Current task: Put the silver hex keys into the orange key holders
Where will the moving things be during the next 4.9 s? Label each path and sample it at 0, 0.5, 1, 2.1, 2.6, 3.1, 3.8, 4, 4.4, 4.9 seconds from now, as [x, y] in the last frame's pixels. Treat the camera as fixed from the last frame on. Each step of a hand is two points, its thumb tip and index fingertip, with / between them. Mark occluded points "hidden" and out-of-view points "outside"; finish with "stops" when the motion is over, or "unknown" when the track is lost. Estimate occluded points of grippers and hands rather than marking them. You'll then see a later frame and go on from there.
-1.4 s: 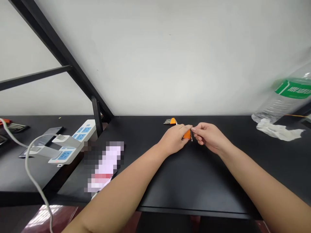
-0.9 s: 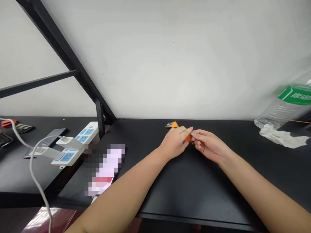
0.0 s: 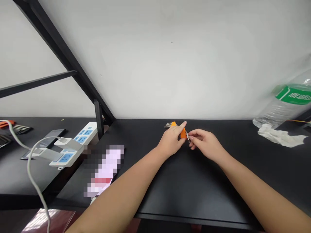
orange hex key holder: [183, 133] [182, 132] [184, 130] [186, 133] [187, 135] [189, 138] stops
small silver hex key: hidden hidden [198, 141] [196, 133] [195, 135] [195, 135] [195, 134] [197, 135] [195, 134] hidden
left hand: [184, 137]/[187, 122] [182, 137]/[185, 125] [188, 138]/[188, 125] [186, 140]/[191, 128] [187, 140]/[192, 129] [188, 142]/[194, 132] [188, 141]/[195, 130] [190, 142]/[196, 131] [188, 142]/[194, 134] [189, 142]/[193, 132]
right hand: [189, 138]/[188, 136] [193, 136]/[190, 136] [203, 142]/[203, 146] [198, 137]/[198, 138] [196, 133]/[195, 138] [194, 133]/[194, 136] [193, 131]/[195, 133] [196, 128]/[196, 128] [194, 132]/[193, 130] [199, 131]/[199, 131]

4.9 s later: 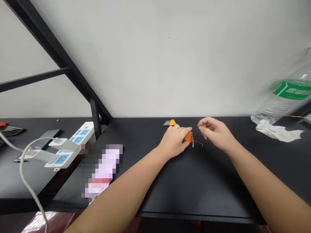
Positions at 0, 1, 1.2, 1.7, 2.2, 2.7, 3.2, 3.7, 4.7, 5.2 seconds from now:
orange hex key holder: [189, 137] [187, 135] [185, 136] [186, 132] [187, 134] [188, 134] [188, 138] [190, 137] [194, 130] [198, 128]
orange hex key holder: [173, 122] [173, 122] [173, 122] [173, 122] [173, 122] [173, 122] [173, 122] [173, 122] [175, 123] [176, 129]
thin silver hex key: [198, 143] [195, 136] [195, 134] [193, 128] [194, 130] [194, 129] [191, 133] hidden hidden hidden
left hand: [188, 140]/[193, 130] [185, 140]/[190, 130] [184, 139]/[190, 130] [185, 137]/[190, 128] [186, 137]/[192, 127] [187, 138]/[192, 129] [189, 141]/[195, 133] [189, 140]/[196, 133] [175, 133]/[177, 120] [172, 130]/[176, 130]
right hand: [198, 129]/[199, 129] [204, 147]/[204, 148] [201, 139]/[201, 139] [200, 130]/[196, 131] [200, 130]/[196, 132] [201, 130]/[196, 132] [195, 133]/[190, 135] [193, 130]/[195, 133] [194, 133]/[194, 129] [198, 125]/[198, 125]

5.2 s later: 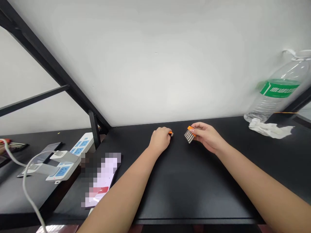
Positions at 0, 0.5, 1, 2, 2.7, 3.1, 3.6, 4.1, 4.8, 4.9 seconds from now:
orange hex key holder: [191, 131] [190, 135] [191, 139] [188, 146] [185, 142] [186, 140] [181, 140] [185, 137] [189, 133] [189, 133]
orange hex key holder: [171, 133] [175, 136] [180, 142] [182, 145] [179, 144] [179, 144] [172, 139] [178, 132] [175, 139] [177, 140]
left hand: [168, 134]/[172, 134] [181, 138]/[175, 133] [181, 140]/[184, 136] [182, 138]/[180, 136] [180, 137]/[179, 134] [180, 138]/[179, 134] [171, 135]/[173, 135] [183, 133]/[183, 137] [178, 145]/[179, 137] [181, 145]/[182, 137]
right hand: [190, 129]/[191, 128] [189, 133]/[189, 126] [188, 141]/[188, 137] [184, 143]/[185, 138] [183, 144]/[182, 133] [182, 147]/[183, 135] [182, 140]/[185, 137] [183, 136]/[183, 135] [188, 134]/[187, 134] [182, 140]/[182, 137]

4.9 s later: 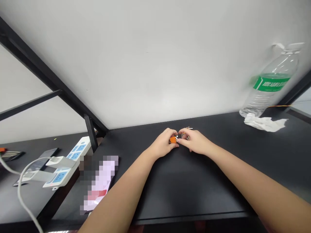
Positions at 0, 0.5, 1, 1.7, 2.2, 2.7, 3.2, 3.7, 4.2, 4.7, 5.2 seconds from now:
orange hex key holder: [173, 140] [176, 138] [174, 140] [167, 136] [168, 137] [173, 138] [169, 134] [174, 136] [177, 140] [174, 141] [173, 145]
large silver hex key: hidden [175, 137] [180, 137] [181, 143] stops
medium silver hex key: hidden hidden hidden [183, 146] [183, 146] [180, 136] [185, 138] hidden hidden hidden hidden
left hand: [178, 144]/[178, 137] [178, 136]/[178, 135] [176, 140]/[177, 138] [171, 132]/[167, 131] [172, 133]/[169, 132] [176, 135]/[175, 132] [172, 133]/[171, 130] [177, 134]/[174, 133] [180, 136]/[177, 136] [177, 136]/[175, 137] [175, 139]/[175, 138]
right hand: [179, 139]/[178, 136] [182, 139]/[180, 136] [183, 140]/[184, 135] [188, 141]/[187, 143] [192, 139]/[189, 139] [183, 139]/[180, 139] [192, 139]/[190, 140] [184, 137]/[181, 138] [180, 141]/[181, 143] [183, 144]/[184, 148] [183, 140]/[182, 144]

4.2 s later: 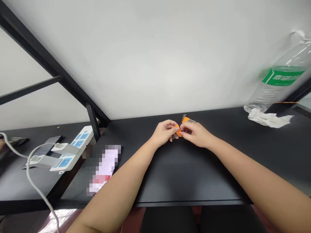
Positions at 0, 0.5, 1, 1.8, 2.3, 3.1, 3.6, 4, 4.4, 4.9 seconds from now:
orange hex key holder: [178, 132] [175, 133] [174, 136] [169, 135] [169, 134] [169, 132] stops
bunch of small silver hex keys: hidden hidden hidden [186, 159] [180, 157] [168, 154] [166, 153] [167, 154] [172, 153] [172, 153]
left hand: [181, 128]/[178, 128] [178, 128]/[177, 129] [177, 130]/[177, 130] [172, 131]/[171, 131] [172, 129]/[171, 129] [170, 128]/[171, 127] stops
right hand: [181, 133]/[182, 135] [184, 136]/[186, 140] [184, 132]/[183, 136] [187, 148]/[184, 153] [176, 158]/[173, 163] [173, 152]/[172, 157] [171, 156]/[169, 155] [173, 154]/[175, 159] [196, 131]/[193, 131] [194, 133]/[193, 134]

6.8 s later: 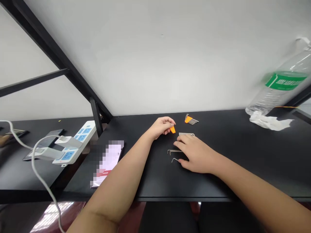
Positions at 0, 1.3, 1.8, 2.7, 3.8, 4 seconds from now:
orange hex key holder: [173, 129] [173, 131] [173, 129] [170, 118] [177, 127] [178, 131]
large silver hex key: [187, 133] [187, 133] [187, 133] [186, 133] [186, 121] [186, 123]
medium silver hex key: [176, 160] [171, 158] [172, 144] stops
bunch of small silver hex keys: [174, 151] [169, 156] [173, 142] stops
left hand: [174, 125]/[174, 124] [174, 125]/[175, 125] [175, 125]/[175, 124] [171, 117]/[170, 115] [180, 125]/[177, 128] [181, 127]/[177, 131]
right hand: [179, 159]/[176, 150] [173, 155]/[169, 157] [181, 155]/[177, 153] [196, 133]/[194, 134] [197, 121]/[190, 123] [197, 123]/[188, 125]

